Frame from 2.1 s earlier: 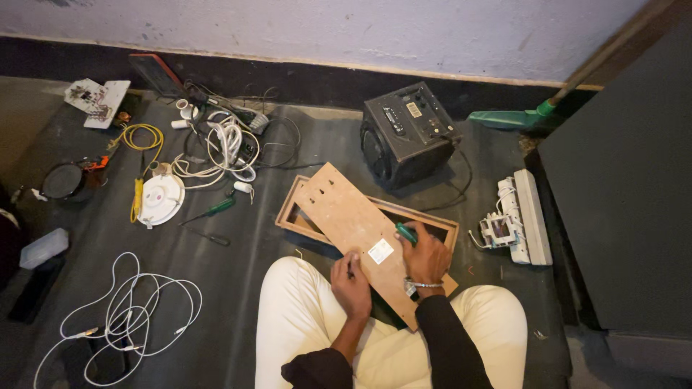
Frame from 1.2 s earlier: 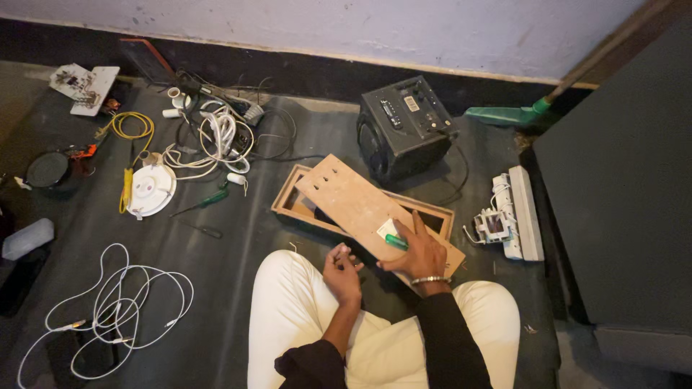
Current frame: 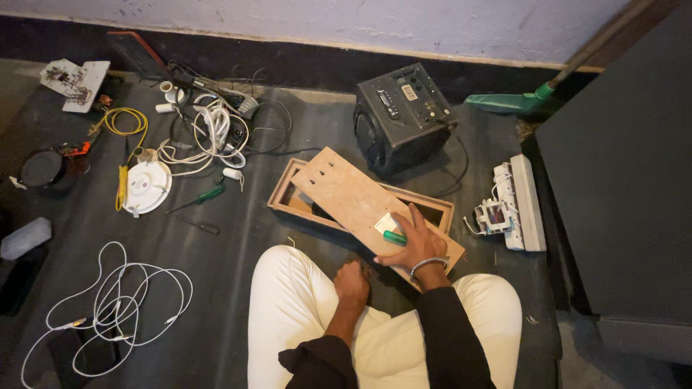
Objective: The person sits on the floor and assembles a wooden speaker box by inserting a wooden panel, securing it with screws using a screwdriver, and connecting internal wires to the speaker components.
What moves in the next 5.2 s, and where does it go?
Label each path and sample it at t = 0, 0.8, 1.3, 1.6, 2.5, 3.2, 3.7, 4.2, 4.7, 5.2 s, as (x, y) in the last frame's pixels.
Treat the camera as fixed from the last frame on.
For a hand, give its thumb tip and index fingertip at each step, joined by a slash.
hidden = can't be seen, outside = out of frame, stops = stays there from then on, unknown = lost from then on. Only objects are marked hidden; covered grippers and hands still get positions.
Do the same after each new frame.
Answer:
wooden back panel: (374, 217) (373, 217) (365, 214) (362, 210) (361, 208) (357, 204) (359, 203) (359, 199) (361, 192) (363, 189)
green-handled screwdriver: (396, 238) (389, 241) (386, 255) (396, 248) (477, 222) (414, 261) (374, 286) (366, 292) stops
left hand: (370, 270)/(360, 269) (353, 236)/(355, 242) (356, 234)/(352, 246) (356, 230)/(350, 239) (358, 230)/(352, 219) (356, 217)/(352, 211) (342, 215)/(357, 219) (333, 216)/(354, 212) (355, 226)/(343, 204) (359, 230)/(357, 223)
right hand: (379, 265)/(393, 213) (383, 268)/(391, 209) (383, 270)/(383, 218) (378, 264)/(398, 215) (471, 217)/(473, 218) (370, 273)/(384, 269) (363, 299)/(371, 278) (430, 234)/(435, 221) (440, 223)/(453, 216) (437, 222)/(450, 215)

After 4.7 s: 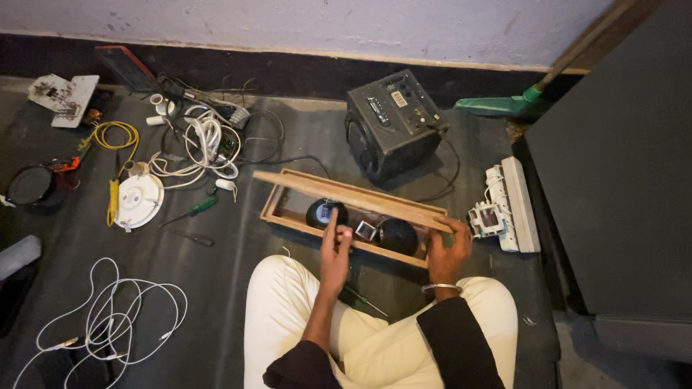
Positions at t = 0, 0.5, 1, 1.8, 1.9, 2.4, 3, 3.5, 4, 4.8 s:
left hand: (348, 233)/(335, 211) (353, 238)/(350, 230) (353, 242)/(349, 235) (356, 226)/(355, 225) (358, 226)/(354, 223) (366, 235)/(354, 229) (372, 238)/(348, 214) (372, 235)/(346, 218) (370, 230)/(347, 221) (366, 225)/(344, 220)

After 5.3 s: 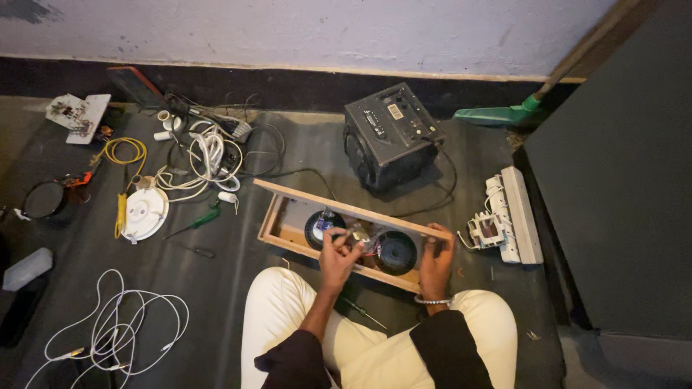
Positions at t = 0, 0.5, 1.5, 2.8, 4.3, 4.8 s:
left hand: (361, 243)/(344, 233) (361, 243)/(343, 226) (369, 243)/(349, 228) (360, 235)/(343, 230) (348, 236)/(349, 230) (347, 235)/(346, 228)

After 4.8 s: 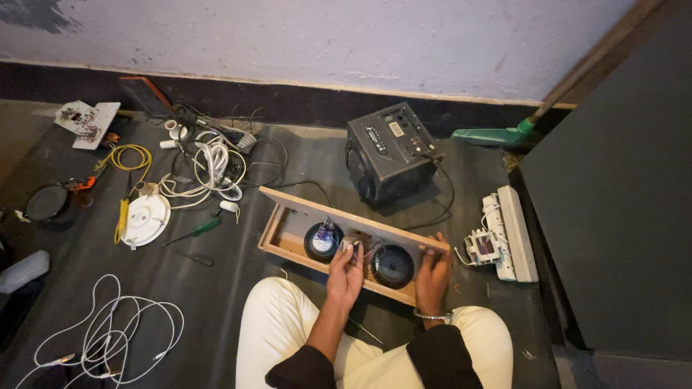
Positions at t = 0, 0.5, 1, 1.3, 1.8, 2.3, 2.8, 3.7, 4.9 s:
wooden back panel: (355, 220) (354, 222) (353, 223) (352, 228) (349, 227) (344, 239) (342, 240) (342, 235) (350, 238)
small metal transformer: (353, 245) (354, 241) (353, 242) (354, 246) (356, 251) hidden hidden (349, 262) (356, 263)
left hand: (348, 247)/(347, 240) (350, 248)/(348, 238) (348, 245)/(348, 236) (351, 243)/(350, 233) (350, 244)/(350, 234) (333, 253)/(346, 243) (329, 251)/(346, 240) (337, 254)/(346, 243) (349, 252)/(351, 242)
right hand: (431, 248)/(434, 236) (432, 249)/(436, 237) (426, 253)/(437, 237) (416, 255)/(440, 242) (400, 261)/(426, 250) (393, 279)/(399, 263) (384, 279)/(382, 258) (388, 269)/(389, 258) (367, 307)/(362, 301)

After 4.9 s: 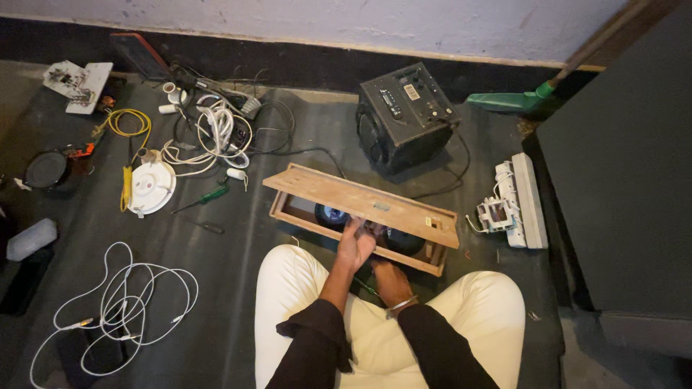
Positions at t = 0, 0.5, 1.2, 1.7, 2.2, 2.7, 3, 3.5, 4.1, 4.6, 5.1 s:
left hand: (360, 218)/(362, 208) (361, 218)/(361, 208) (359, 219)/(361, 206) (354, 216)/(364, 208) (366, 222)/(372, 213) (360, 218)/(369, 214) (368, 224)/(378, 219) (367, 223)/(367, 212) (371, 216)/(382, 213) (370, 216)/(379, 213) (374, 209)/(382, 209)
right hand: (377, 272)/(372, 266) (374, 274)/(374, 271) (377, 270)/(372, 265) (381, 233)/(385, 229) (376, 235)/(389, 219) (375, 235)/(388, 225) (377, 234)/(387, 227) (377, 232)/(389, 227) (385, 231)/(389, 225) (387, 230)/(393, 225) (389, 226)/(393, 224)

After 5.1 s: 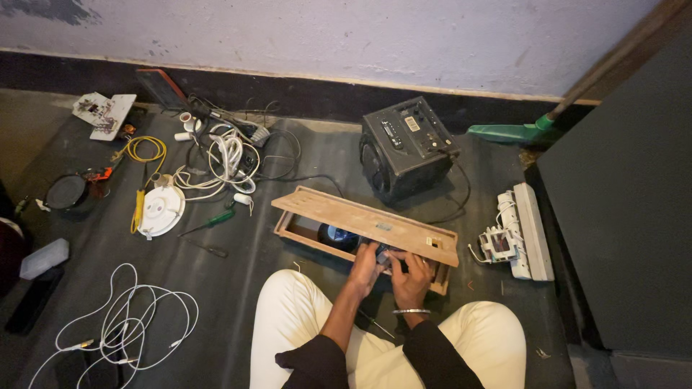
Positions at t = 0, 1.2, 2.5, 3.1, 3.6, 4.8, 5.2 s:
small metal transformer: (383, 256) (383, 257) (382, 254) (384, 257) (380, 255) (380, 251) (373, 237)
left hand: (376, 239)/(384, 239) (388, 261)/(381, 255) (382, 262)/(386, 253) (384, 263)/(385, 251) (385, 262)/(384, 254) (375, 256)/(367, 247) (371, 239)/(371, 236)
right hand: (390, 256)/(394, 254) (392, 253)/(399, 252) (388, 257)/(394, 250) (393, 252)/(392, 248) (391, 253)/(390, 249) (404, 247)/(418, 234) (408, 248)/(424, 223)

